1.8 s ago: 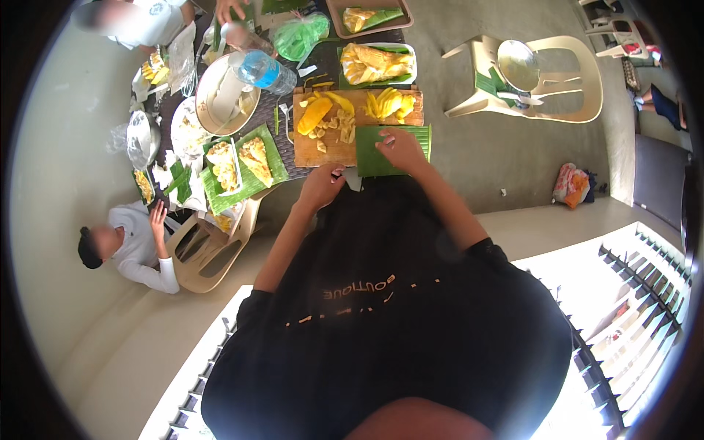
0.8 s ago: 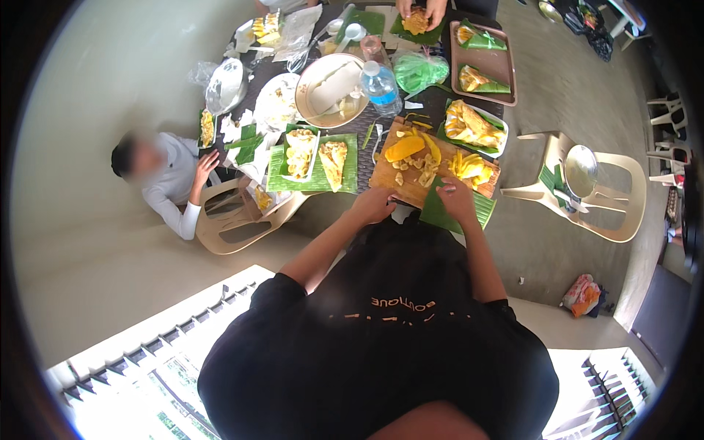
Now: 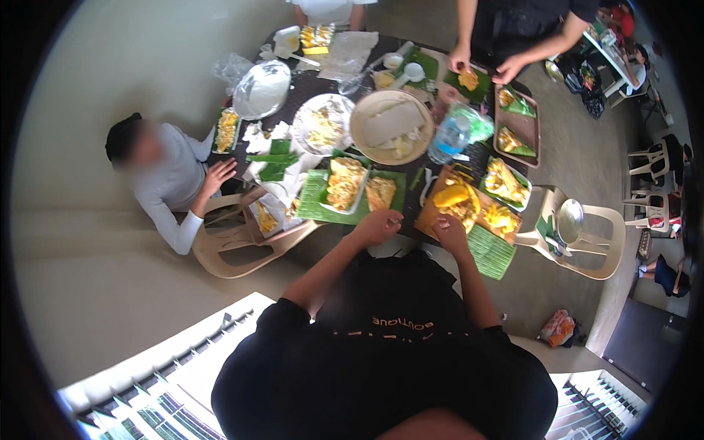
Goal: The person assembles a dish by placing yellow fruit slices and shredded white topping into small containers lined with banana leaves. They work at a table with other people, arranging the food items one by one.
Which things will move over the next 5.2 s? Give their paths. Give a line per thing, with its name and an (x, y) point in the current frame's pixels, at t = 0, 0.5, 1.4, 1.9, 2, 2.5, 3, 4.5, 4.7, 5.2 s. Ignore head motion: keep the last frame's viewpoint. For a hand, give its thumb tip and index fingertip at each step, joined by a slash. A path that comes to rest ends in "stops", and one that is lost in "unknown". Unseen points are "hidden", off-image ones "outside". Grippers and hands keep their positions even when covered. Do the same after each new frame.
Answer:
left hand: (397, 228)/(399, 219) (338, 209)/(342, 206) (357, 210)/(362, 208) (418, 209)/(420, 207) (439, 222)/(440, 219) (455, 241)/(453, 237) stops
right hand: (433, 225)/(438, 219) (382, 226)/(391, 221) (398, 232)/(408, 228) (456, 235)/(459, 231) (471, 232)/(473, 228) (495, 214)/(497, 207) (500, 214)/(500, 211) (486, 208)/(492, 208) stops

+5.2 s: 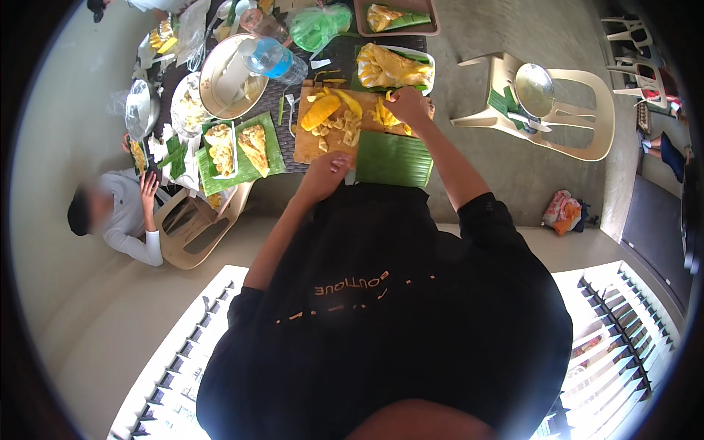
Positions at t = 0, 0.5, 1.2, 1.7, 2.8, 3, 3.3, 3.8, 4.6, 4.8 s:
yellow mango slice: hidden hidden (391, 105) (289, 147) (236, 118) (237, 119) (233, 125) (206, 163) (230, 159) (233, 154)
left hand: (347, 165)/(348, 159) (341, 166)/(341, 159) (335, 151)/(336, 147) (285, 150)/(290, 137) (216, 171)/(220, 166) (212, 172)/(216, 166) (208, 174)/(212, 168) (207, 164)/(213, 156) (230, 161)/(235, 155) (230, 155)/(235, 150)
right hand: (384, 104)/(393, 101) (388, 107)/(393, 104) (390, 103)/(393, 103) (297, 148)/(302, 144) (242, 117)/(249, 112) (243, 117)/(249, 113) (238, 125)/(244, 120) (215, 162)/(222, 158) (240, 160)/(244, 160) (243, 155)/(246, 154)

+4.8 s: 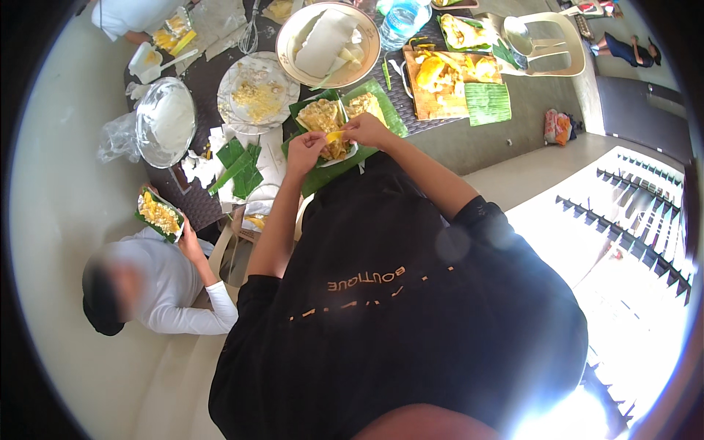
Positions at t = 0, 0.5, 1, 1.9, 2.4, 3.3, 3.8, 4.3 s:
left hand: (325, 139)/(325, 135) (315, 131)/(313, 127) (316, 133)/(312, 130) (314, 130)/(310, 128) (313, 131)/(310, 129) (318, 144)/(314, 134) (324, 151)/(316, 135) (368, 141)/(368, 131)
right hand: (343, 135)/(341, 135) (336, 123)/(334, 122) (336, 124)/(333, 121) (341, 118)/(338, 119) (340, 117)/(338, 118) (346, 127)/(346, 122) (340, 141)/(339, 129) (374, 130)/(377, 122)

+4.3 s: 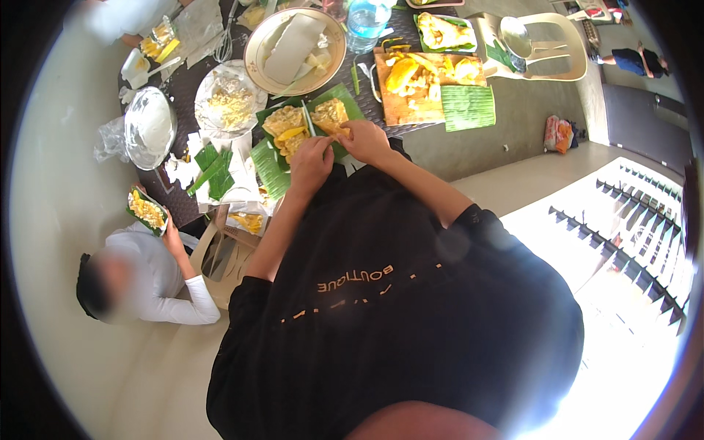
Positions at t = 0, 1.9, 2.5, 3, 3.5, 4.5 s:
yellow mango slice: hidden hidden (450, 75) (440, 85) (360, 117) (299, 141)
left hand: (331, 148)/(331, 138) (434, 108)/(428, 115) (433, 112)/(427, 119) (405, 93)/(411, 92) (348, 127)/(353, 123) (289, 146)/(286, 143)
right hand: (340, 137)/(345, 128) (449, 75)/(450, 72) (446, 81)/(446, 75) (438, 87)/(435, 85) (361, 113)/(360, 107) (308, 139)/(316, 136)

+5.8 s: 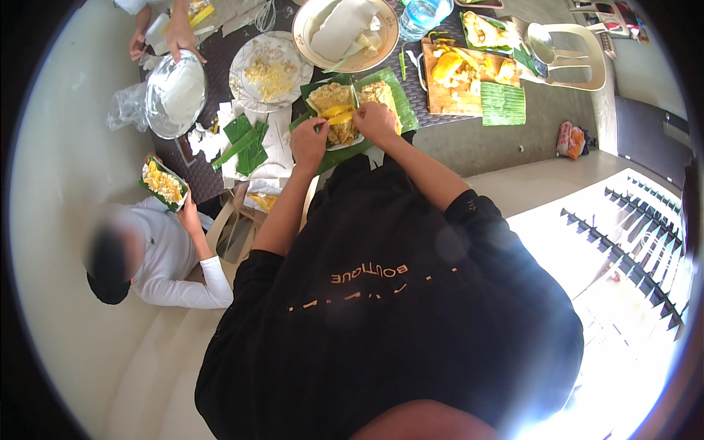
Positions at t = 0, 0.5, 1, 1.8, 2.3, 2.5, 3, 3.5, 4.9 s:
left hand: (327, 123)/(322, 123) (319, 126)/(316, 124) (338, 142)/(328, 125) (345, 148)/(335, 127) (349, 150)/(336, 128) (349, 152)/(337, 129) (345, 145)/(330, 127) (342, 139)/(325, 128) (474, 70)/(465, 65)
right hand: (355, 114)/(362, 116) (357, 119)/(362, 117) (359, 137)/(355, 112) (361, 140)/(355, 116) (362, 141)/(355, 117) (362, 142)/(356, 118) (361, 139)/(353, 115) (379, 134)/(367, 113) (507, 106)/(504, 98)

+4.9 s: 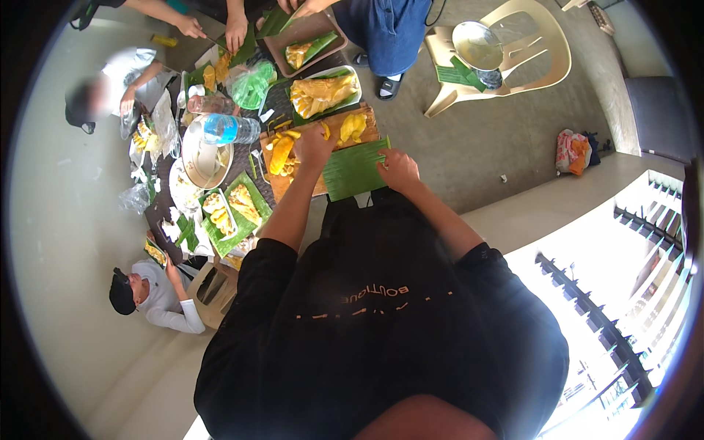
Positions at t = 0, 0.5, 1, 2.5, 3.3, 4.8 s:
yellow mango slice: hidden hidden hidden (358, 125) (362, 126) (298, 191)
left hand: (332, 137)/(323, 134) (327, 135)/(320, 135) (343, 138)/(340, 132) (349, 132)/(347, 128) (357, 130)/(353, 125) (294, 187)/(296, 190)
right hand: (380, 164)/(381, 154) (377, 158)/(378, 148) (379, 161)/(380, 152) (371, 129)/(371, 109) (369, 126)/(366, 113) (300, 179)/(304, 177)

